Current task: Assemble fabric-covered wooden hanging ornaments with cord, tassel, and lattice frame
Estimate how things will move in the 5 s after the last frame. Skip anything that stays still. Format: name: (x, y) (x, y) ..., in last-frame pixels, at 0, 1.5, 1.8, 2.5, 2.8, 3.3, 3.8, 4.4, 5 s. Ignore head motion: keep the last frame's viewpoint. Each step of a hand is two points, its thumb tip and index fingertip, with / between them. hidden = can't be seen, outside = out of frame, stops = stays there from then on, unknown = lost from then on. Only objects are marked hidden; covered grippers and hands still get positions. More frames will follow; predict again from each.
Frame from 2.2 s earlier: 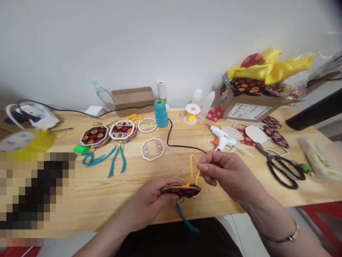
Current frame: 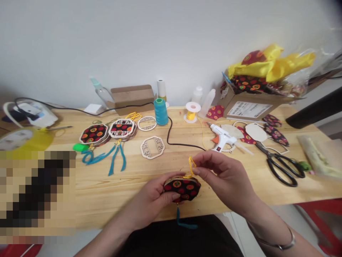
black patterned fabric ornament with yellow loop and teal tassel: (182, 188) (178, 180) stops
left hand: (179, 193)/(185, 173) (173, 186)/(175, 174) (172, 186)/(177, 176) (172, 184)/(175, 173) (171, 186)/(178, 177) (171, 185)/(177, 174) (171, 184)/(177, 173) (172, 183)/(176, 173) (173, 185)/(174, 172)
right hand: (195, 167)/(192, 164) (195, 167)/(195, 159) (195, 167)/(196, 160) (193, 167)/(193, 160) (193, 165)/(192, 159) (194, 165)/(193, 158) (192, 164)/(189, 160) (189, 164)/(187, 161) (188, 162)/(184, 159)

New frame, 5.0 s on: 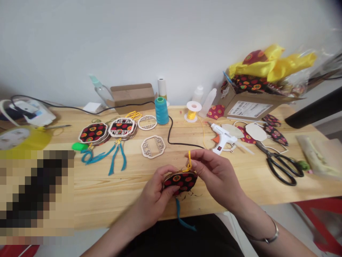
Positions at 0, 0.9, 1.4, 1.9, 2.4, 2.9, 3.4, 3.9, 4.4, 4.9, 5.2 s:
right hand: (190, 161)/(186, 158) (191, 166)/(190, 171) (189, 166)/(194, 176) (189, 166)/(197, 177) (189, 166)/(192, 178) (189, 166)/(195, 175) (187, 168)/(187, 176) (186, 171)/(189, 180) (188, 170)/(191, 178) stops

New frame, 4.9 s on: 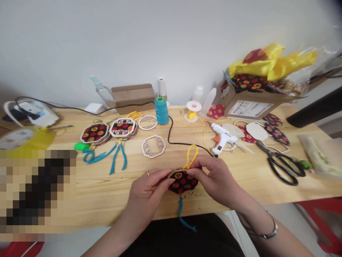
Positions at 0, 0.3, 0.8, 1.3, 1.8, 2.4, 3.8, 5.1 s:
black patterned fabric ornament with yellow loop and teal tassel: (182, 182) (183, 184) (182, 187) (180, 183) (180, 178) (180, 175) stops
left hand: (170, 178)/(176, 171) (172, 179)/(177, 175) (173, 179)/(176, 174) (170, 175)/(173, 172) (162, 180)/(171, 177) (161, 186)/(172, 182) (155, 181)/(166, 174) (170, 169)/(172, 175)
right hand: (189, 169)/(193, 177) (188, 168)/(191, 176) (184, 166)/(184, 175) (187, 170)/(186, 174) (195, 175)/(191, 176) (203, 185)/(192, 180) (208, 176)/(199, 178) (189, 162)/(186, 168)

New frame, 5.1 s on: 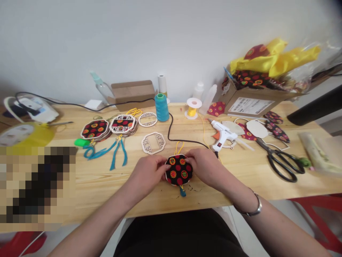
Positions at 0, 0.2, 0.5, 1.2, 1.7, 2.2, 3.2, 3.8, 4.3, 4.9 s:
left hand: (169, 165)/(172, 171) (168, 164)/(169, 166) (168, 163)/(167, 167) (168, 165)/(167, 171) (177, 171)/(183, 163) (175, 176)/(183, 169) (176, 173)/(182, 169) (175, 173)/(177, 167) (172, 175)/(180, 166) (174, 176)/(178, 171)
right hand: (188, 158)/(185, 165) (189, 157)/(185, 158) (189, 157)/(187, 151) (191, 163)/(188, 161) (190, 162)/(188, 156) (189, 155)/(186, 157) (188, 154)/(182, 155) (183, 188)/(179, 167) (178, 205)/(176, 170) (187, 202)/(188, 166)

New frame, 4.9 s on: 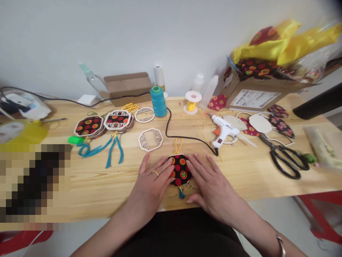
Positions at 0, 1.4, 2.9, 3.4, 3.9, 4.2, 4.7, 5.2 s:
left hand: (172, 174)/(177, 168) (178, 173)/(180, 165) (175, 169)/(179, 158) (172, 167)/(179, 157) (157, 161)/(166, 151) (160, 163)/(169, 154) (166, 169)/(177, 161) (174, 177)/(183, 169)
right hand: (185, 199)/(187, 163) (190, 174)/(186, 152) (180, 194)/(178, 163) (223, 152)/(213, 146) (206, 100)/(211, 90) (215, 99)/(218, 94) (218, 139)/(224, 151) (212, 132)/(219, 146)

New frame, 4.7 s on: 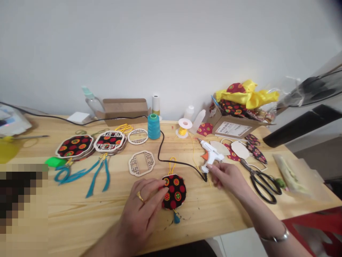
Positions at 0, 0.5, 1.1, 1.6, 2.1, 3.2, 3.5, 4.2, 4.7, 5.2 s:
white hot glue gun: (213, 153) (212, 152) (210, 152) (252, 133) (232, 149) (201, 185) (202, 185) (195, 183) (198, 182) (198, 182)
left hand: (157, 198)/(170, 189) (165, 207)/(175, 197) (167, 208)/(177, 199) (167, 209)/(175, 199) (174, 207)/(180, 198) stops
right hand: (207, 165)/(213, 177) (202, 158)/(208, 171) (201, 160)/(210, 171) (234, 141)/(239, 146) (225, 147)/(220, 146) (193, 192)/(197, 184) (193, 192)/(199, 184) (187, 191)/(200, 186) (190, 187)/(203, 186) (190, 186)/(205, 187)

